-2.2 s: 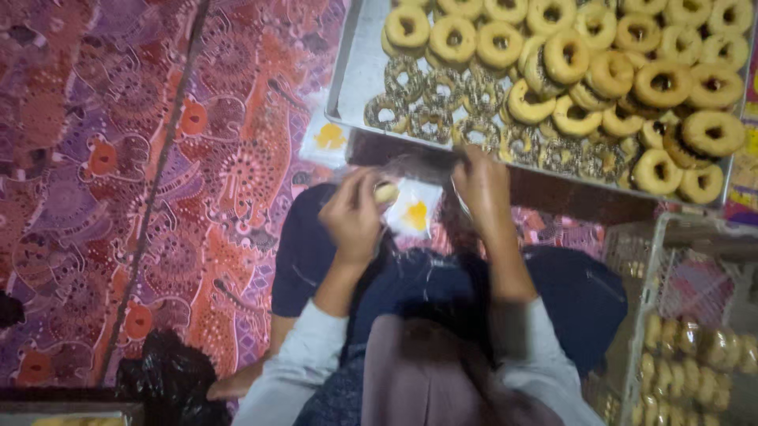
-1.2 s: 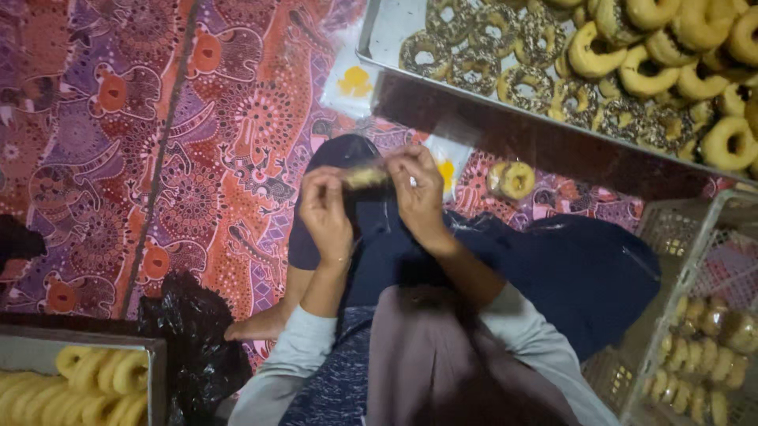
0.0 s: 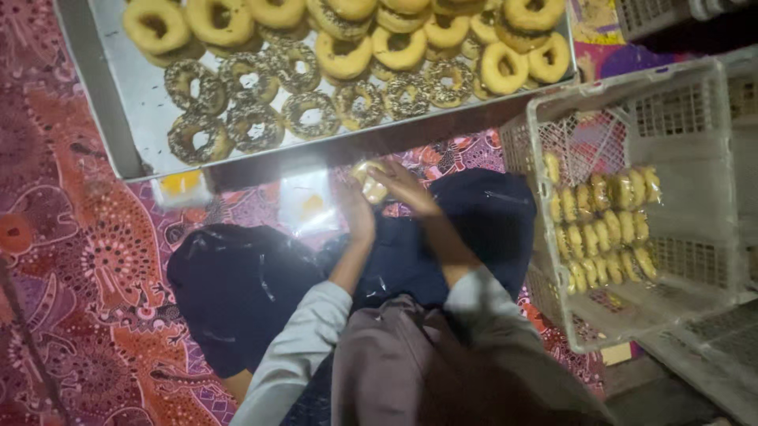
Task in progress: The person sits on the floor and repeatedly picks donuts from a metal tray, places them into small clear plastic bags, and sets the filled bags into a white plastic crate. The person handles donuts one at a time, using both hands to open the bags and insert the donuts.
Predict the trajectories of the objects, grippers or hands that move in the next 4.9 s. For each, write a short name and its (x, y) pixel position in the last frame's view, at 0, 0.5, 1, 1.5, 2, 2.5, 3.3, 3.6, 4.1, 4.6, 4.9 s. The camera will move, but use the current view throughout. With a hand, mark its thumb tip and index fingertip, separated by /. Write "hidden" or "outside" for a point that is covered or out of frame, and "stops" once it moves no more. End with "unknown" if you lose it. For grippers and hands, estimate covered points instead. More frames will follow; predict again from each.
bagged sprinkle donut: (371, 181) (642, 163) (600, 185) stops
stack of bagged donuts: (375, 189) (660, 169) (575, 187) stops
clear bag with yellow logo: hidden (319, 203) (329, 199) (305, 182) (330, 177) (323, 122) (274, 115) (262, 122) (247, 157) (213, 318) (219, 321)
chocolate sprinkle donut: outside outside outside outside outside outside (346, 140) (309, 130) (278, 132) (249, 287) (258, 291)
left hand: (361, 183)/(350, 173) (318, 186)/(312, 183) (322, 198)/(319, 188) (298, 179)/(294, 167) (310, 167)/(309, 163) (325, 169)/(279, 142) (238, 108)/(251, 100) (259, 137)/(260, 111) (315, 222)/(303, 204) (186, 300)/(195, 288) (204, 299)/(207, 288)
right hand: (374, 175)/(378, 160) (617, 167)/(673, 156) (418, 174)/(415, 161) (326, 176)/(313, 168) (341, 168)/(334, 164) (335, 169)/(321, 136) (309, 170)/(322, 122) (293, 168)/(281, 116) (284, 175)/(267, 135) (219, 311)/(215, 301) (196, 313)/(168, 305)

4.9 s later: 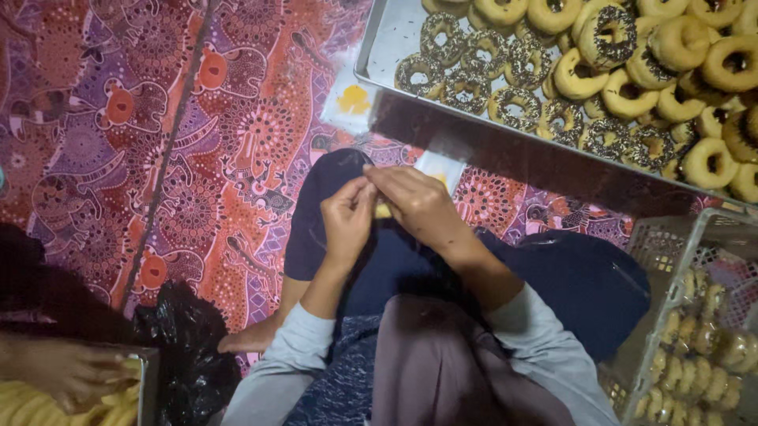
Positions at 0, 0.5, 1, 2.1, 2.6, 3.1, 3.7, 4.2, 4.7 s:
clear bag with yellow logo: (383, 208) (384, 197) (358, 160) hidden hidden hidden hidden hidden (507, 193)
chocolate sprinkle donut: (383, 208) (384, 195) (358, 154) hidden hidden hidden hidden hidden (508, 196)
clear bag with yellow logo: hidden hidden hidden (485, 149) (515, 124) (525, 75) (481, 56) (503, 93) (378, 198)
chocolate sprinkle donut: (609, 34) (609, 34) (609, 34) (609, 34) (609, 34) (609, 34) (530, 137) (490, 107) (377, 202)
left hand: (372, 184)/(376, 177) (358, 181)/(353, 169) (341, 183)/(343, 192) (480, 138)/(476, 116) (547, 162)/(541, 165) (531, 74)/(504, 42) (449, 45)/(481, 39) (531, 171)/(519, 113) (366, 181)/(373, 175)
right hand: (380, 189)/(372, 169) (385, 202)/(381, 179) (392, 175)/(392, 179) (509, 155)/(512, 140) (543, 155)/(537, 133) (540, 133)/(547, 107) (561, 144)/(580, 104) (499, 130)/(523, 92) (390, 204)/(384, 190)

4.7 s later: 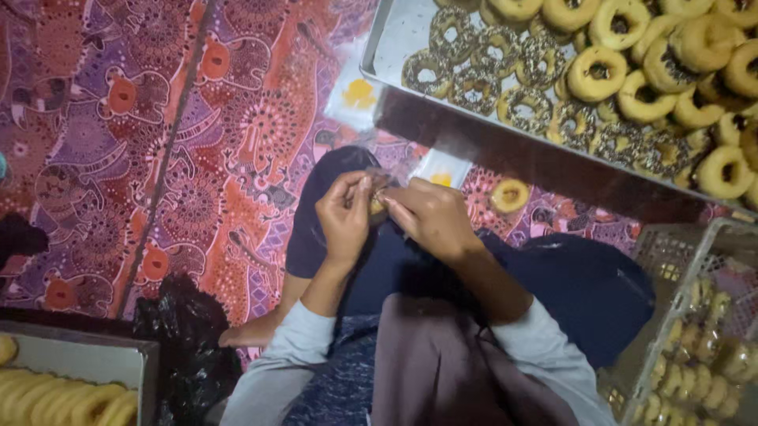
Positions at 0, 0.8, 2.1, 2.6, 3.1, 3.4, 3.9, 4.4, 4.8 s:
clear bag with yellow logo: (378, 199) (369, 214) (364, 196) (514, 190) (515, 192) stops
chocolate sprinkle donut: (378, 204) (370, 215) (364, 197) (513, 191) stops
clear bag with yellow logo: hidden hidden hidden (446, 186) (467, 163) (508, 156) (493, 93) (485, 91) (527, 68)
chocolate sprinkle donut: (597, 73) (597, 73) (597, 73) (597, 73) (597, 73) (597, 73) (593, 82) (513, 137) (511, 100)
left hand: (367, 182)/(373, 177) (348, 185)/(352, 179) (347, 213)/(348, 217) (442, 168)/(448, 156) (472, 159)/(470, 134) (489, 163)/(490, 151) (468, 78)/(468, 71) (439, 80)/(472, 66) (526, 147)/(508, 122)
right hand: (389, 205)/(383, 192) (385, 198)/(378, 187) (420, 171)/(419, 165) (525, 176)/(543, 175) (488, 159)/(488, 153) (504, 177)/(511, 152) (570, 99)/(626, 43) (511, 160)/(554, 115) (516, 135)/(555, 90)

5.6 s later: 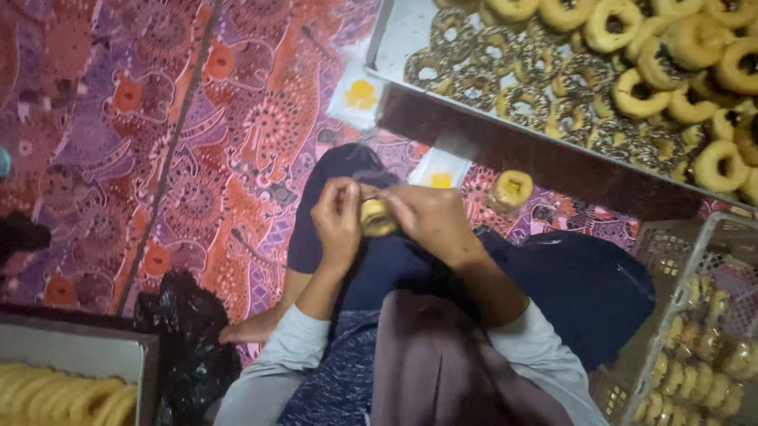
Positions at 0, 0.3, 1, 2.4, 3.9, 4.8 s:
chocolate sprinkle donut: (505, 199) (505, 199) (505, 199) (505, 199) (712, 289) outside
clear bag with yellow logo: (513, 187) (513, 187) (513, 187) (513, 187) (730, 287) outside
chocolate sprinkle donut: (513, 187) (513, 187) (513, 187) (513, 187) (725, 286) outside
clear bag with yellow logo: (377, 213) (364, 220) (376, 217) (433, 214) (739, 284) outside
chocolate sprinkle donut: (377, 217) (367, 223) (376, 218) (430, 214) (737, 283) outside
left hand: (360, 185)/(362, 182) (354, 192)/(357, 185) (344, 194)/(337, 177) (410, 219)/(410, 218) (586, 237)/(579, 208) (456, 166)/(458, 162)
right hand: (390, 198)/(394, 190) (370, 202)/(364, 188) (381, 211)/(376, 193) (444, 210)/(451, 194) (727, 290)/outside (565, 195)/(576, 170)

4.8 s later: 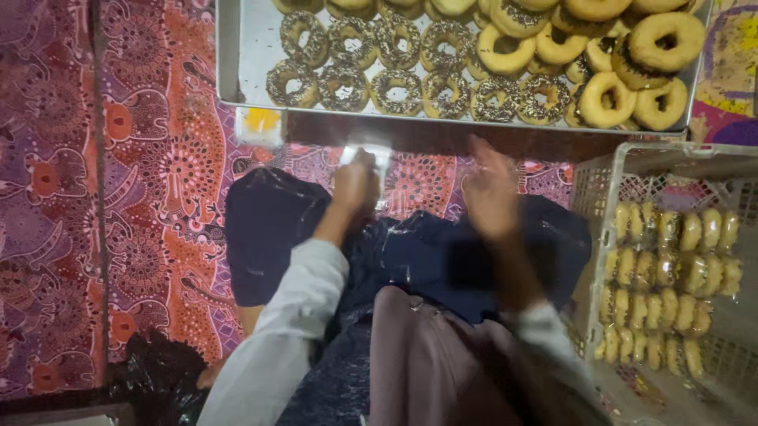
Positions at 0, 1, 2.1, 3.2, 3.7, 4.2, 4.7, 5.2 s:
clear bag with yellow logo: (366, 172) (397, 114) (329, 152) (269, 223) (263, 240) (285, 243) (308, 218) (362, 199)
chocolate sprinkle donut: hidden outside (321, 162) (259, 231) (254, 246) (281, 246) (306, 219) (361, 199)
left hand: (372, 172)/(373, 168) (372, 98)/(365, 88) (375, 226)/(347, 173) (251, 226)/(254, 216) (246, 226)/(250, 214) (261, 228)/(264, 223) (290, 227)/(286, 219) (347, 203)/(335, 206)
right hand: (475, 179)/(479, 153) (483, 66)/(480, 76) (362, 176)/(360, 137) (315, 224)/(304, 214) (326, 218)/(322, 186) (291, 217)/(285, 220) (333, 210)/(335, 217) (370, 192)/(374, 178)

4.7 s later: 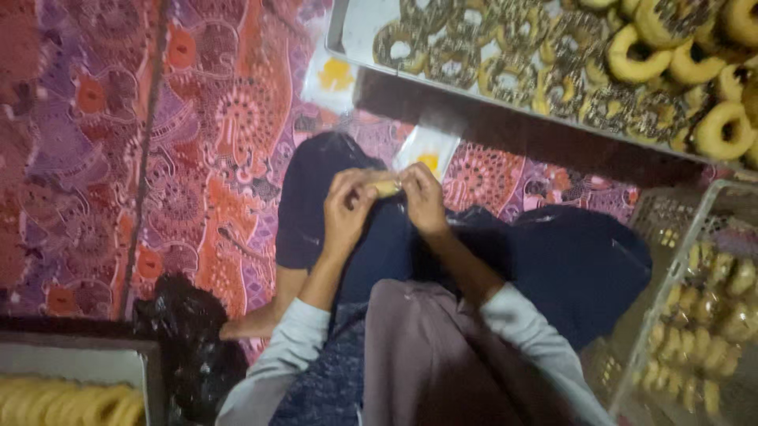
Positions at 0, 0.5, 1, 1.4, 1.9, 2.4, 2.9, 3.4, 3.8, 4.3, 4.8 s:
clear bag with yellow logo: (383, 186) (431, 175) (504, 174) stops
chocolate sprinkle donut: (383, 186) (431, 175) (504, 174) stops
clear bag with yellow logo: (426, 156) (426, 156) (437, 160) (484, 153) (522, 82) (479, 56) (511, 81) (340, 213) (360, 209) (360, 204) (360, 195)
chocolate sprinkle donut: (673, 17) (673, 17) (673, 17) (673, 17) (673, 17) (560, 125) (505, 93) (342, 216) (362, 209) (362, 204) (360, 194)
left hand: (366, 192)/(363, 183) (419, 176)/(406, 177) (453, 152)/(453, 148) (474, 132)/(474, 115) (511, 56)/(499, 42) (436, 38)/(473, 33) (526, 179)/(477, 91) (321, 192)/(329, 188) (347, 194)/(354, 187) (350, 191)/(353, 182) (339, 195)/(320, 178)
right hand: (406, 181)/(406, 189) (439, 169)/(445, 156) (466, 141)/(481, 146) (507, 177)/(504, 165) (612, 67)/(643, 45) (558, 158)/(593, 94) (510, 122)/(541, 66) (353, 212)/(351, 203) (353, 187)/(342, 163) (360, 196)/(346, 172) (374, 201)/(370, 181)

